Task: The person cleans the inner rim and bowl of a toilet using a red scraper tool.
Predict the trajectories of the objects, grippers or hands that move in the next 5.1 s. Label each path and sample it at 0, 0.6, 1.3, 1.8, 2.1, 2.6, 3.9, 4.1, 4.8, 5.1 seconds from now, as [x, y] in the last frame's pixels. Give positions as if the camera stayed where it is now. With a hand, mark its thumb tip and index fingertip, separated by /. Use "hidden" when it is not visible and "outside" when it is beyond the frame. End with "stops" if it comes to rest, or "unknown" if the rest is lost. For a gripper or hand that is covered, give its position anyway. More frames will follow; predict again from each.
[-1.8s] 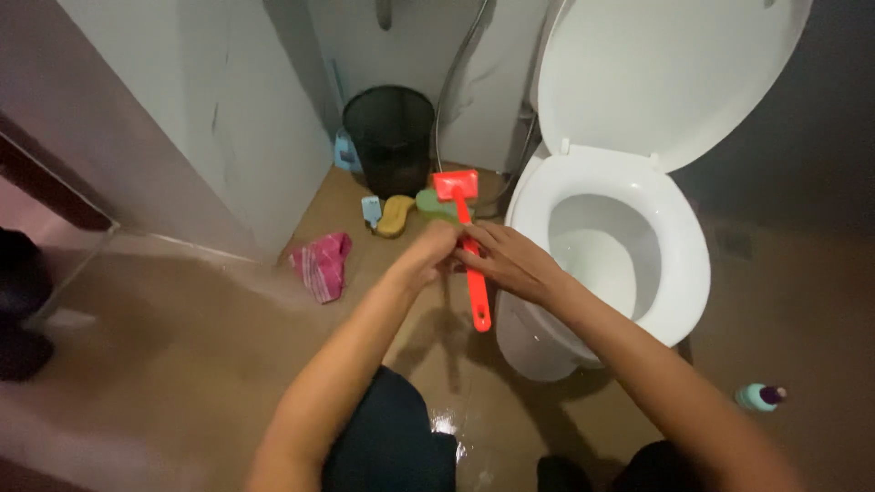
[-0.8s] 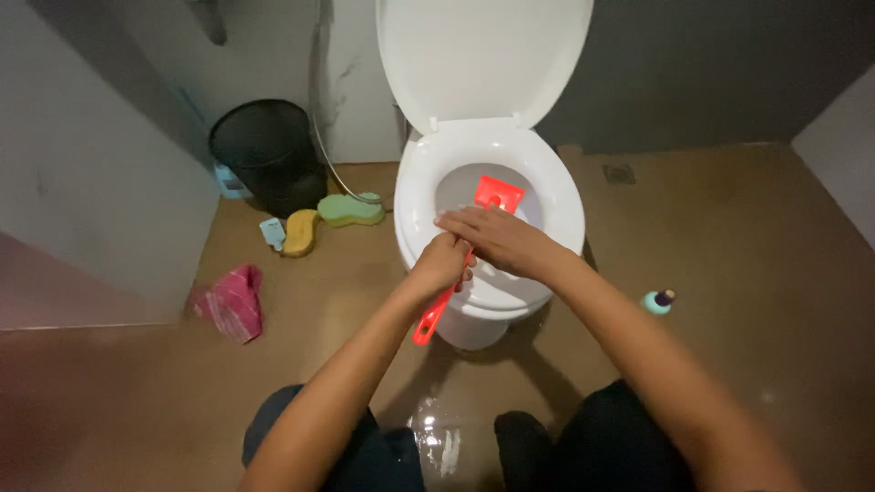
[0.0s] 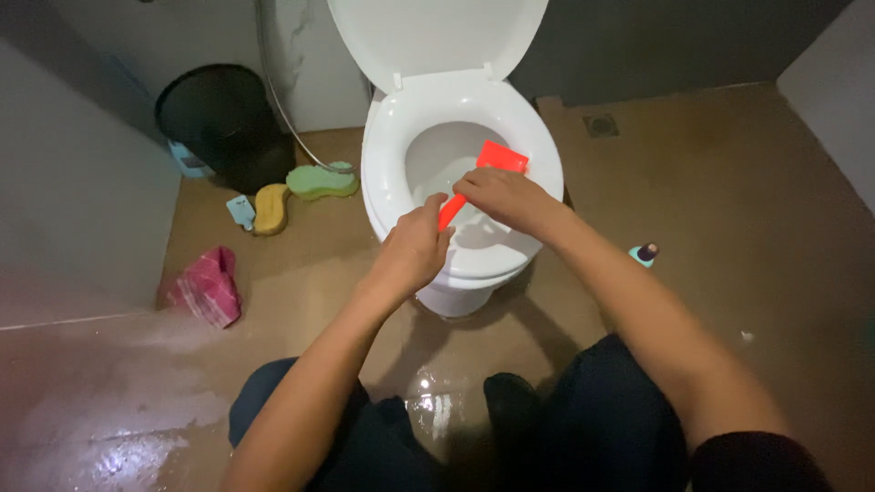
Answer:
red long-handled scraper brush: [496, 165] [509, 156] [524, 168] [533, 139] [537, 129] [535, 152] [538, 126] [535, 141] [532, 164] [529, 145]
left hand: [449, 228]/[443, 195] [458, 228]/[456, 191] [477, 231]/[475, 194] [486, 212]/[490, 169] [489, 206]/[497, 159] [487, 220]/[488, 177] [494, 199]/[500, 150] [486, 212]/[491, 166] [481, 225]/[486, 182] [481, 216]/[485, 166]
right hand: [480, 201]/[463, 192] [487, 191]/[472, 183] [485, 216]/[473, 190] [495, 185]/[491, 167] [500, 175]/[501, 165] [497, 196]/[499, 186] [501, 167]/[504, 158] [500, 182]/[500, 174] [492, 203]/[494, 192] [492, 183]/[496, 178]

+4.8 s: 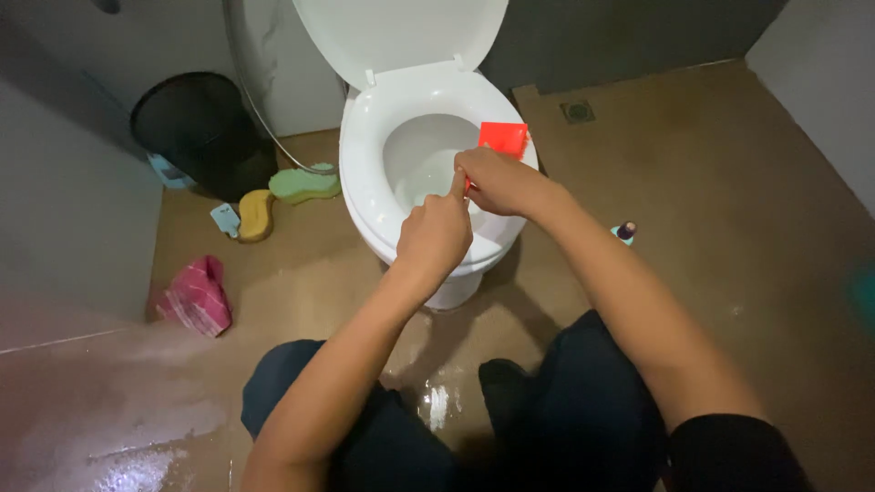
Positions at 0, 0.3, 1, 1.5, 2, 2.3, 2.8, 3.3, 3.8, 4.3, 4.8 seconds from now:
red long-handled scraper brush: [500, 146] [496, 128] [487, 93] [483, 92] [454, 92] [431, 93] [381, 100] [353, 111] [367, 111] [423, 103] [478, 96]
left hand: [457, 211]/[458, 168] [456, 202]/[455, 152] [449, 173]/[452, 123] [446, 172]/[448, 122] [423, 170]/[424, 122] [405, 173]/[404, 125] [371, 184]/[367, 138] [343, 191]/[336, 150] [360, 182]/[351, 153] [400, 172]/[395, 139] [440, 163]/[437, 129]
right hand: [466, 189]/[467, 178] [465, 168]/[468, 163] [452, 140]/[460, 132] [448, 138]/[457, 132] [425, 137]/[431, 131] [407, 139]/[415, 134] [361, 147]/[369, 141] [328, 165]/[337, 153] [337, 165]/[355, 158] [400, 154]/[400, 146] [440, 145]/[442, 135]

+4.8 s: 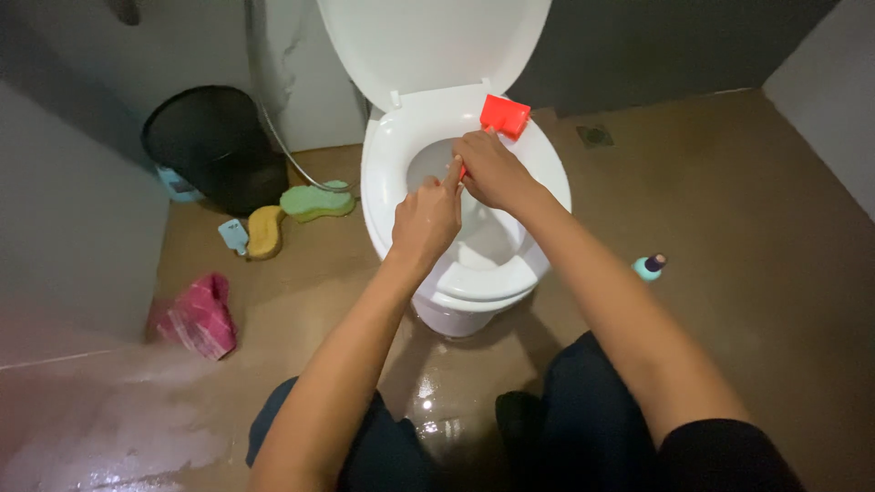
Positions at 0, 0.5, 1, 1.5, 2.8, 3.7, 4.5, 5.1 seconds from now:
red long-handled scraper brush: [500, 124] [526, 125] [507, 127] [485, 147] [487, 144] [499, 129] [477, 124] [429, 136]
left hand: [459, 191]/[457, 156] [483, 192]/[485, 157] [483, 178]/[481, 179] [490, 190]/[495, 189] [479, 188]/[477, 211] [486, 193]/[477, 206] [474, 190]/[467, 210] [432, 206]/[425, 225]
right hand: [458, 172]/[461, 162] [486, 172]/[487, 164] [486, 145]/[502, 144] [479, 155]/[469, 175] [495, 154]/[509, 140] [457, 188]/[477, 181] [460, 182]/[465, 175] [412, 192]/[417, 185]

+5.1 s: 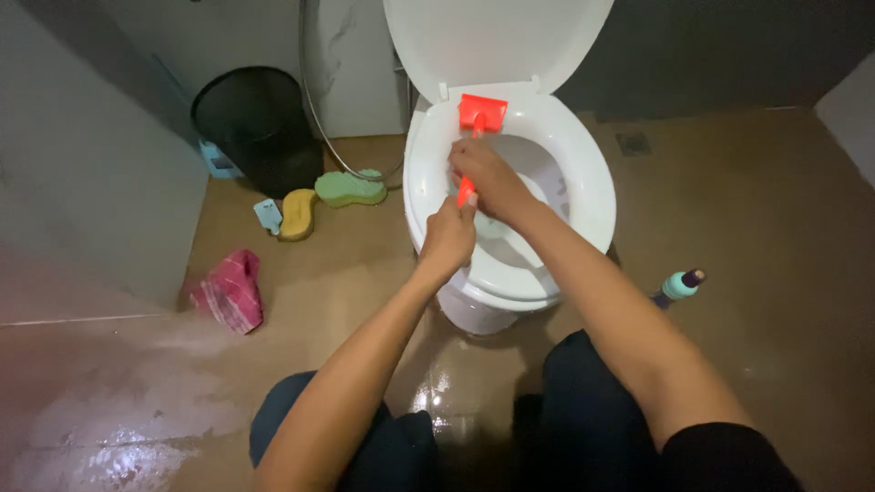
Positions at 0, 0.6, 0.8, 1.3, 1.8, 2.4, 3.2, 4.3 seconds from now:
red long-handled scraper brush: [479, 124] [456, 123] [486, 120] [537, 124] [568, 139] [563, 137] [493, 132] [457, 128]
left hand: [473, 195]/[463, 213] [451, 196]/[443, 214] [471, 187]/[462, 205] [514, 185]/[501, 212] [533, 203]/[513, 219] [526, 202]/[510, 222] [487, 199]/[481, 216] [445, 198]/[439, 204]
right hand: [455, 178]/[461, 172] [431, 181]/[442, 179] [464, 179]/[466, 174] [502, 176]/[512, 175] [517, 195]/[534, 188] [515, 191]/[529, 188] [471, 184]/[482, 178] [434, 184]/[443, 178]

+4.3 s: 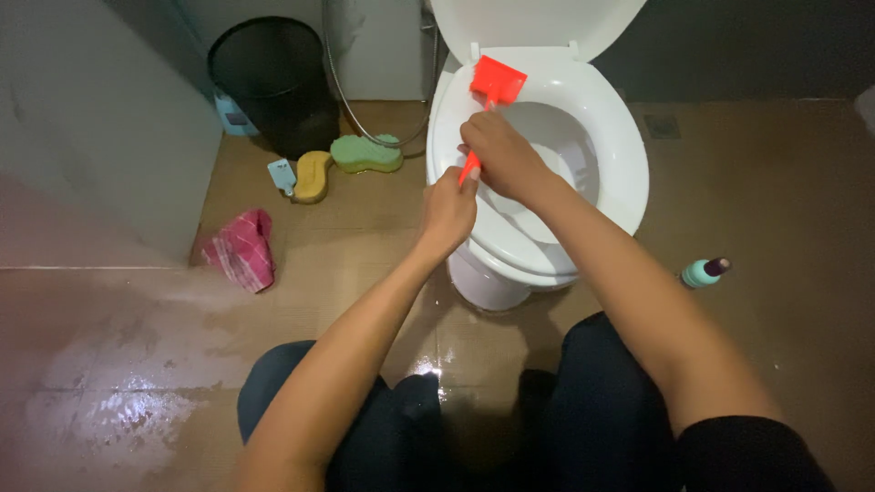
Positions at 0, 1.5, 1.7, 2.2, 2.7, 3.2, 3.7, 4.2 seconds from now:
red long-handled scraper brush: [494, 93] [621, 108] [609, 104] [579, 87] [544, 73] [508, 67] [469, 69] [475, 72]
left hand: [475, 169]/[467, 175] [564, 165]/[564, 140] [552, 165]/[554, 140] [535, 151]/[537, 126] [510, 139]/[510, 109] [484, 140]/[478, 108] [445, 144]/[436, 109] [448, 149]/[440, 116]
right hand: [464, 153]/[475, 147] [560, 155]/[564, 145] [554, 155]/[554, 145] [534, 139]/[532, 122] [506, 126]/[505, 110] [480, 129]/[477, 110] [444, 134]/[434, 113] [446, 131]/[442, 117]

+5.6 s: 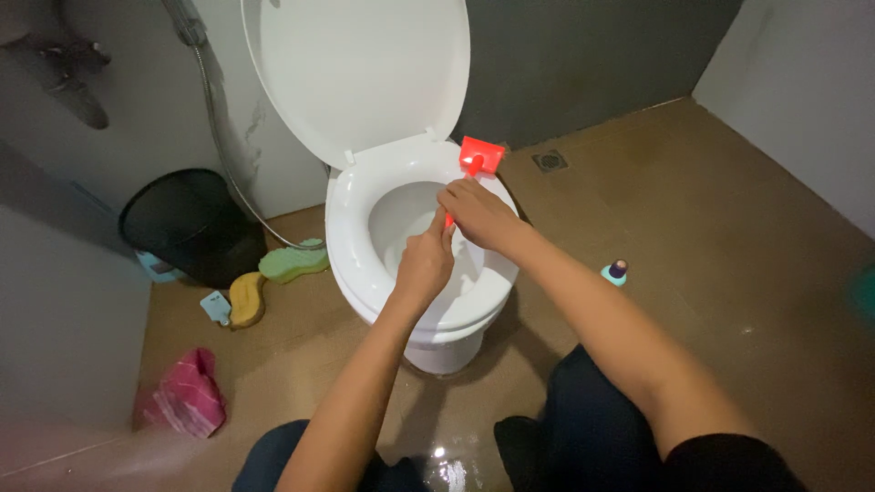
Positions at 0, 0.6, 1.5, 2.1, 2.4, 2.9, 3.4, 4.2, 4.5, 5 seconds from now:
red long-handled scraper brush: [476, 164] [456, 171] [357, 192] [344, 212] [347, 224] [358, 260] [377, 289] [384, 310] [384, 300] [364, 277]
left hand: [450, 227]/[442, 205] [428, 235]/[421, 208] [361, 260]/[347, 233] [357, 273]/[349, 264] [369, 279]/[361, 275] [382, 334]/[354, 289] [400, 374]/[374, 323] [417, 370]/[388, 332] [417, 365]/[387, 325] [402, 339]/[364, 298]
right hand: [459, 213]/[448, 205] [440, 218]/[428, 211] [368, 237]/[351, 230] [357, 254]/[344, 248] [361, 273]/[352, 264] [383, 326]/[358, 280] [429, 336]/[414, 296] [415, 328]/[415, 282] [411, 334]/[413, 286] [415, 341]/[412, 290]

